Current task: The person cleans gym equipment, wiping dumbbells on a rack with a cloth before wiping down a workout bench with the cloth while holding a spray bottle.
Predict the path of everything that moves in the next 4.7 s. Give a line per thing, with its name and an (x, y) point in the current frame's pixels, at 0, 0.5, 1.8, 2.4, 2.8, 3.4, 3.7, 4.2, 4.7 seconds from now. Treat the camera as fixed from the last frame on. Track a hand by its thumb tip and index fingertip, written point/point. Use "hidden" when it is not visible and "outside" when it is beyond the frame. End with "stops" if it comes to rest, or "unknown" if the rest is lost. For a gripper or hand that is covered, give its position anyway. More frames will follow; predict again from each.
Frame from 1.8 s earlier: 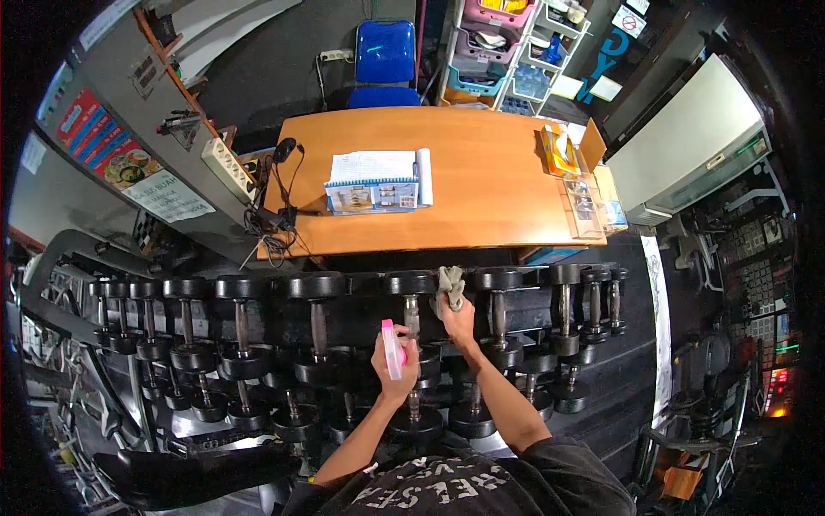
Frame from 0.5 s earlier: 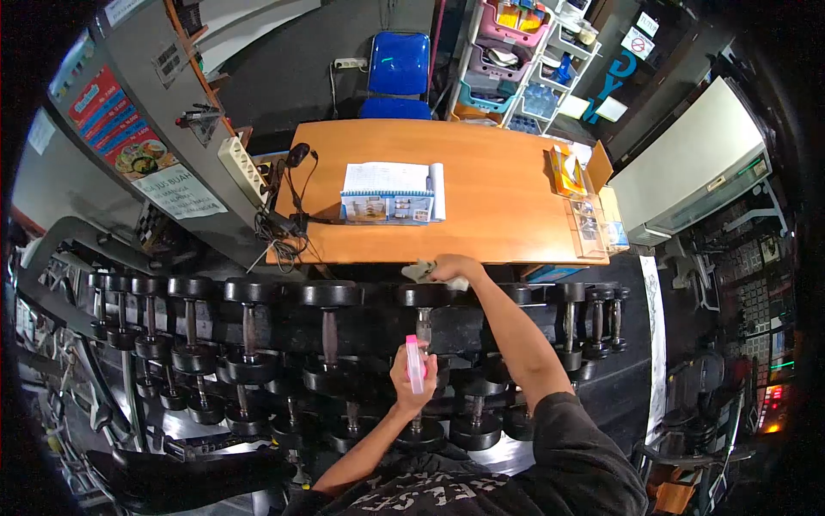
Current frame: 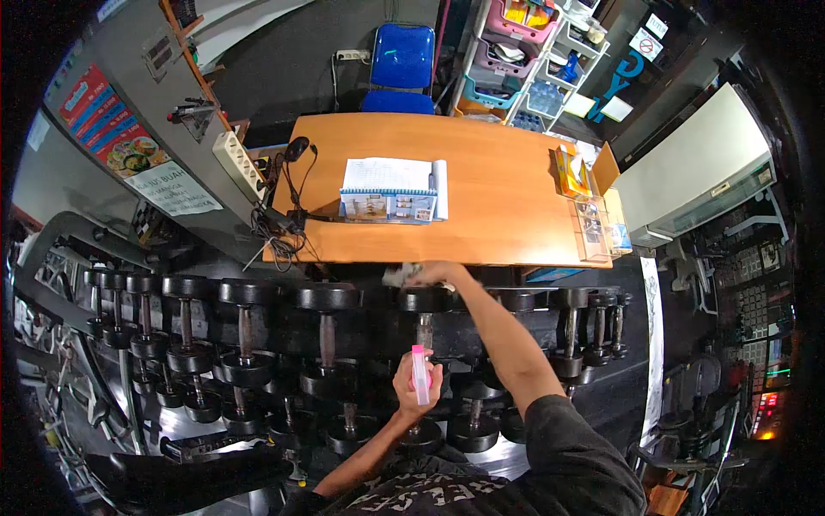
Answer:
clear spray bottle with pink nozzle: (420, 374) (422, 381) (378, 431) (384, 424) (404, 412) (410, 411) (400, 417) (378, 408) (367, 413)
gray-green cleaning cloth: (402, 275) (447, 272) (423, 327) (405, 315) (505, 342) (474, 340) (417, 357) (385, 350) (391, 368)
left hand: (436, 362)/(430, 362) (440, 366)/(432, 366) (397, 417)/(392, 412) (403, 422)/(395, 405) (424, 417)/(416, 401) (426, 409)/(418, 403) (417, 416)/(410, 409) (393, 406)/(389, 398) (383, 410)/(378, 402)
right hand: (407, 273)/(415, 266) (434, 265)/(443, 266) (445, 315)/(434, 311) (424, 308)/(415, 301) (528, 345)/(515, 328) (459, 356)/(462, 342) (423, 371)/(414, 357) (406, 366)/(395, 343) (409, 367)/(404, 357)

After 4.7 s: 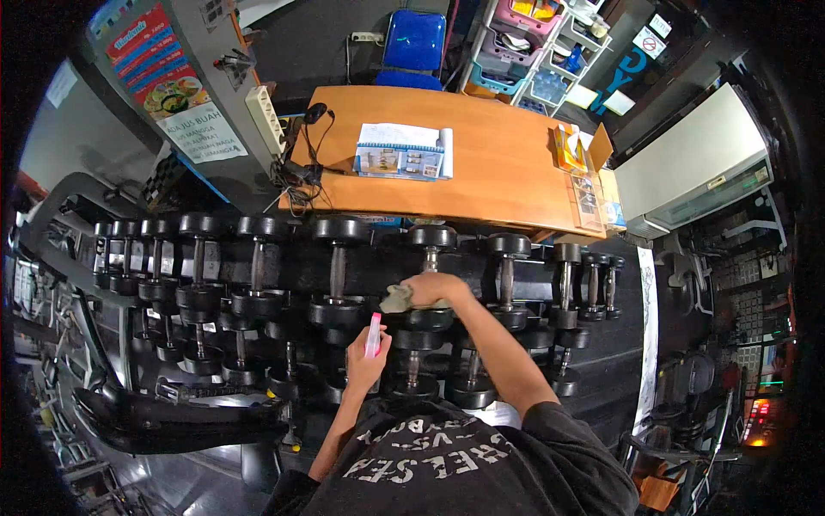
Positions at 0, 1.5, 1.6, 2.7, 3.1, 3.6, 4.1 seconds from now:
clear spray bottle with pink nozzle: (373, 337) (378, 352) (379, 353) (388, 368) (408, 355) (394, 356) (378, 366)
gray-green cleaning cloth: (397, 299) (424, 300) (438, 300) (400, 298) (481, 347) (400, 311) (399, 300)
left hand: (388, 333)/(384, 326) (393, 349)/(389, 343) (394, 349)/(391, 343) (403, 365)/(398, 358) (420, 358)/(415, 348) (407, 354)/(402, 349) (391, 362)/(387, 358)
right hand: (414, 297)/(409, 290) (442, 306)/(438, 297) (451, 302)/(450, 294) (418, 311)/(413, 297) (485, 340)/(485, 335) (420, 336)/(412, 323) (387, 327)/(387, 319)

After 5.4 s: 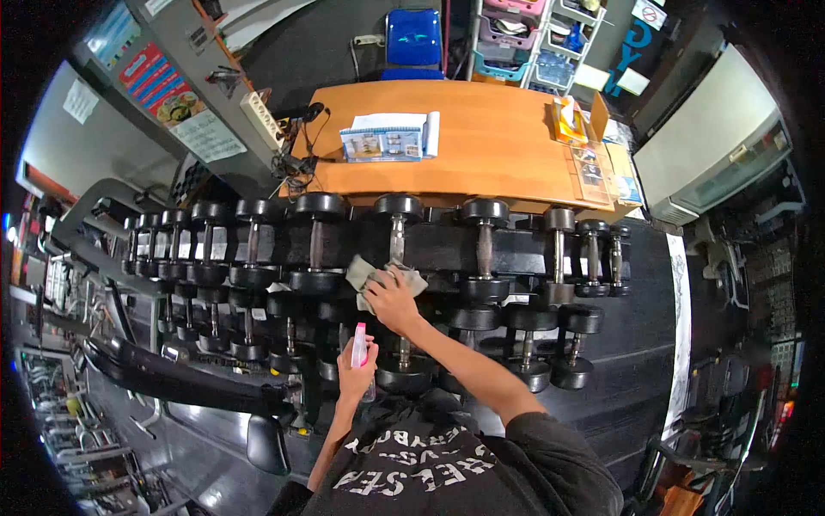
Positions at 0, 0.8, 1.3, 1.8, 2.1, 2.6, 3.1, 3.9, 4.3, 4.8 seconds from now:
clear spray bottle with pink nozzle: (360, 347) (344, 331) (335, 307) (331, 309) (322, 321) (324, 326) (327, 340) (326, 354) (322, 380) (353, 363)
gray-green cleaning cloth: (379, 279) (394, 281) (407, 305) (385, 325) (387, 306) (416, 314) (417, 340) (412, 356) (400, 391) (411, 408)
left hand: (375, 342)/(371, 337) (359, 326)/(356, 321) (351, 305)/(350, 298) (346, 306)/(345, 299) (339, 317)/(336, 310) (340, 324)/(340, 317) (339, 341)/(339, 333) (338, 360)/(340, 349) (334, 384)/(336, 375) (365, 363)/(363, 363)
right hand: (374, 298)/(370, 289) (405, 298)/(402, 284) (425, 295)/(414, 287) (406, 308)/(392, 304) (407, 296)/(399, 284) (439, 305)/(421, 289) (440, 336)/(423, 321) (433, 354)/(423, 336) (424, 391)/(411, 372) (433, 409)/(423, 392)

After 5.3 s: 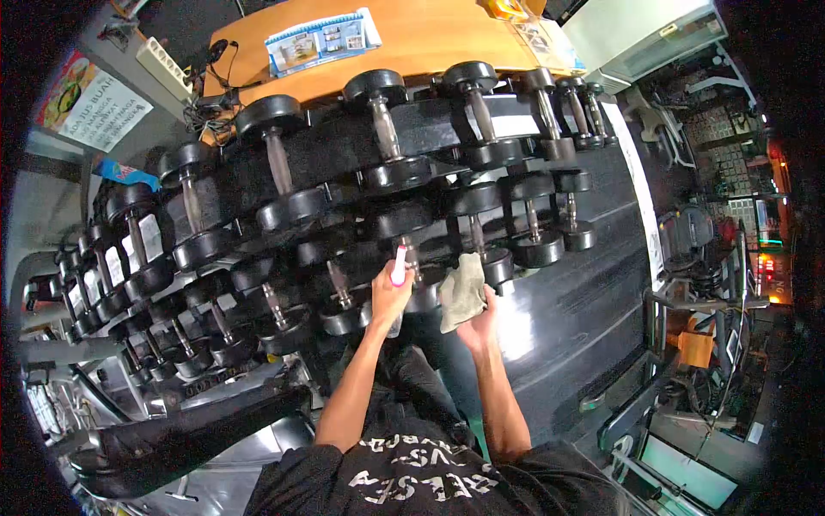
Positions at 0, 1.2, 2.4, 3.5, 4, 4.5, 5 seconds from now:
clear spray bottle with pink nozzle: (400, 271) (372, 300) (371, 303) (360, 304) (377, 302) (389, 308) (397, 313)
gray-green cleaning cloth: (463, 292) (377, 232) hidden hidden hidden hidden hidden
left hand: (409, 266)/(405, 265) (385, 286)/(381, 283) (384, 292)/(381, 288) (372, 292)/(368, 289) (391, 292)/(387, 285) (401, 298)/(399, 291) (409, 303)/(406, 295)
right hand: (489, 282)/(468, 269) (373, 244)/(370, 235) unknown

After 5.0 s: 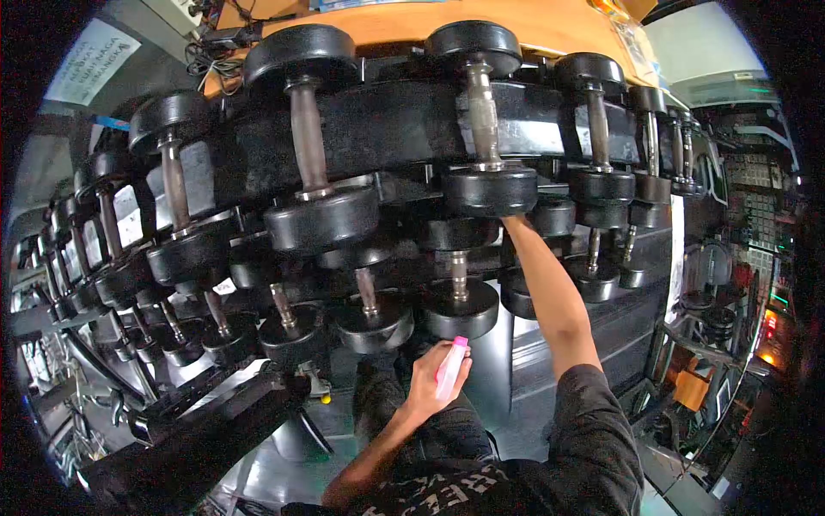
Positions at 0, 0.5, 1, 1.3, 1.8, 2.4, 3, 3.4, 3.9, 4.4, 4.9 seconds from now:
clear spray bottle with pink nozzle: (450, 369) (460, 371) (456, 376) (451, 378) (442, 364) (431, 360) (430, 368) (427, 369) (438, 367) (421, 378) (422, 387)
gray-green cleaning cloth: hidden hidden hidden (439, 205) (498, 267) (476, 251) (415, 287) (422, 260) (525, 250) (445, 268) (502, 225)
left hand: (467, 357)/(466, 348) (473, 361)/(472, 352) (470, 364)/(470, 356) (468, 366)/(466, 357) (460, 350)/(459, 343) (453, 352)/(452, 345) (453, 353)/(450, 345) (450, 356)/(446, 347) (456, 359)/(456, 353) (442, 366)/(440, 362) (442, 376)/(439, 368)

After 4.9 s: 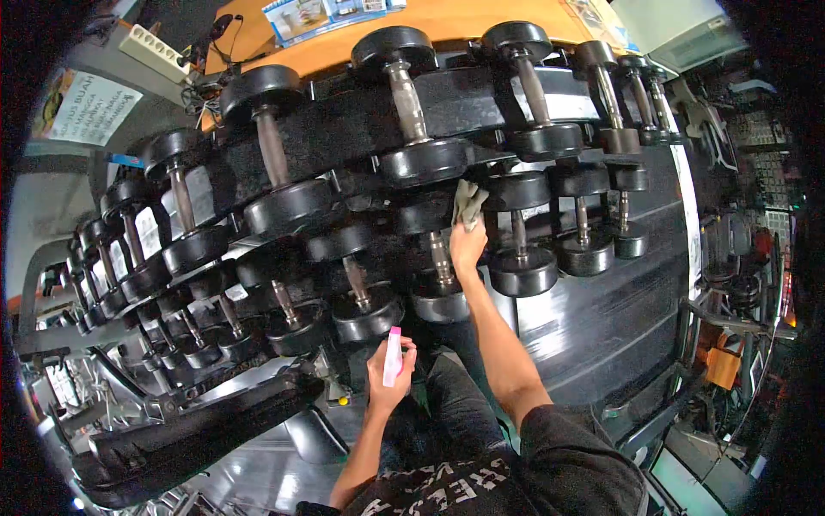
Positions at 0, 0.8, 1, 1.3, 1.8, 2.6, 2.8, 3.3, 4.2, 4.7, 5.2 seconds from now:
clear spray bottle with pink nozzle: (393, 357) (401, 353) (402, 350) (407, 343) (426, 319) (436, 324) (432, 331) (404, 338) (399, 341) (394, 341) (405, 340)
gray-green cleaning cloth: (468, 204) (404, 219) (402, 220) (444, 204) (462, 250) (427, 254) (428, 280) (398, 275) (441, 263) (395, 272) (448, 279)
left hand: (412, 347)/(408, 338) (422, 342)/(419, 338) (422, 339)/(419, 334) (426, 332)/(422, 326) (445, 320)/(435, 310) (449, 322)/(441, 316) (445, 332)/(437, 326) (418, 337)/(412, 331) (415, 339)/(408, 333) (411, 341)/(405, 333) (420, 339)/(414, 332)
right hand: (457, 219)/(468, 208) (387, 240)/(388, 232) (391, 240)/(389, 233) (452, 221)/(447, 203) (468, 248)/(467, 241) (437, 263)/(434, 247) (438, 281)/(441, 271) (406, 282)/(410, 277) (457, 267)/(462, 262) (408, 276)/(414, 270) (462, 280)/(470, 272)

